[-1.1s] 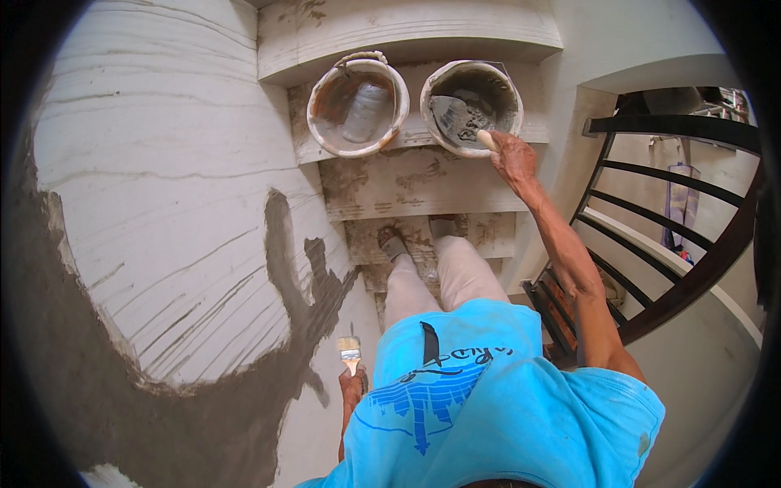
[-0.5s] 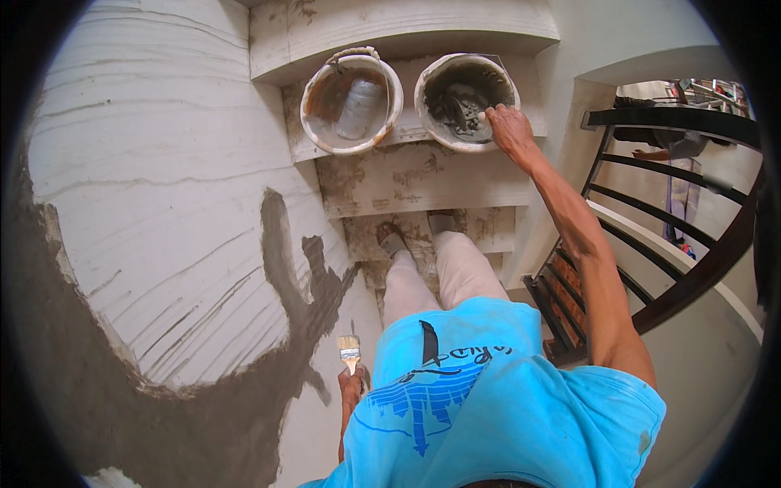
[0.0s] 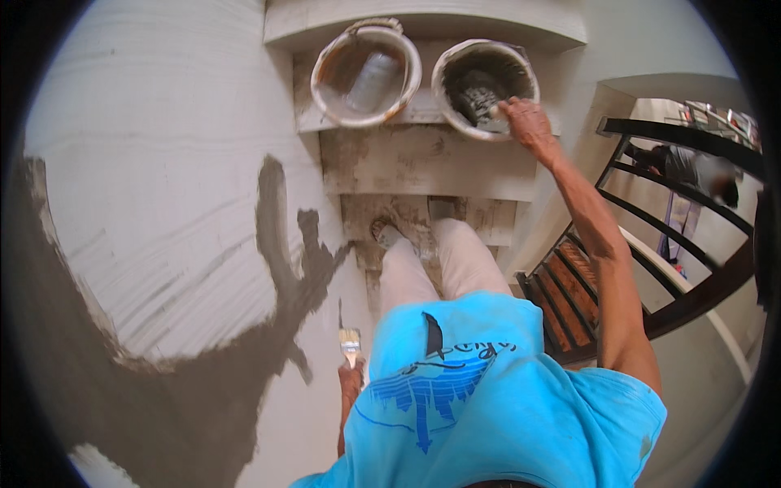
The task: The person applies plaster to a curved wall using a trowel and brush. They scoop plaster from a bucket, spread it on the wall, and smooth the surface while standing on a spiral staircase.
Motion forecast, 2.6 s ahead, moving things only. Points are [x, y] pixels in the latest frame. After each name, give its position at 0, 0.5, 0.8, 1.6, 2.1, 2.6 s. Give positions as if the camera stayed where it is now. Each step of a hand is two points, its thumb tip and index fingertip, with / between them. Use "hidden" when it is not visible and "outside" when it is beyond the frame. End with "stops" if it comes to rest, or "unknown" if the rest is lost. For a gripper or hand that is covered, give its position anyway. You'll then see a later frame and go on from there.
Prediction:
metal trowel with wooden handle: [486, 109] [493, 105] [494, 102] [506, 95] [502, 110] [361, 204]
paintbrush with pale wooden handle: [350, 346] [349, 347] [354, 347] [330, 303] [323, 309] [330, 317]
left hand: [362, 356]/[361, 360] [362, 360]/[361, 360] [366, 359]/[364, 357] [340, 316]/[338, 312] [337, 324]/[336, 316] [344, 332]/[344, 325]
right hand: [513, 113]/[505, 108] [530, 126]/[519, 108] [527, 138]/[523, 122] [496, 138]/[498, 127] [495, 147]/[487, 135] [385, 263]/[374, 220]

